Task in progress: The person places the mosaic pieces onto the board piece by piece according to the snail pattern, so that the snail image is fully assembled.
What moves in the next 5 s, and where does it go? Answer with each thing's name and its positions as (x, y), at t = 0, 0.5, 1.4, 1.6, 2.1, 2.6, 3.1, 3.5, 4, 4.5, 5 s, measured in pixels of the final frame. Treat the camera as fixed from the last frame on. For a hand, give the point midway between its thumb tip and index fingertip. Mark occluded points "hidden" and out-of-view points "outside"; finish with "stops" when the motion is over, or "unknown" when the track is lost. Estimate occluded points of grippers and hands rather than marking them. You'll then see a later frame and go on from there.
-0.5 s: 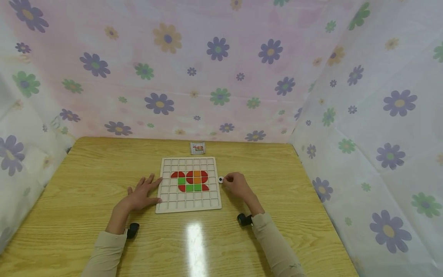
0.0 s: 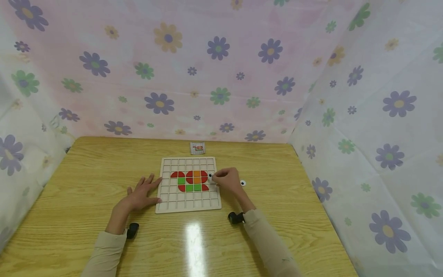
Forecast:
white square tile with black eye dot: (210, 175) (199, 172) (184, 166) stops
right hand: (217, 178) (205, 170) (188, 164) (187, 165) (186, 166) (187, 165) (209, 176) (230, 181) (247, 182) (245, 185) (244, 186)

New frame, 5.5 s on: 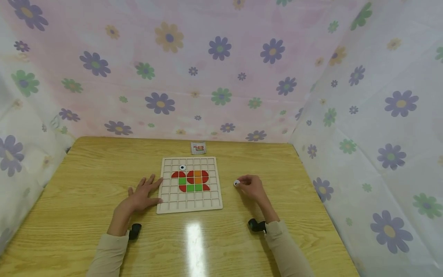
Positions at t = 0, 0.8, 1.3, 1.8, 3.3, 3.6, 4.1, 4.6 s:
white square tile with black eye dot: (237, 183) (217, 183) (210, 175) (199, 172) (176, 167) stops
right hand: (242, 183) (222, 181) (215, 174) (205, 170) (179, 165) (178, 166) (179, 167) (182, 161)

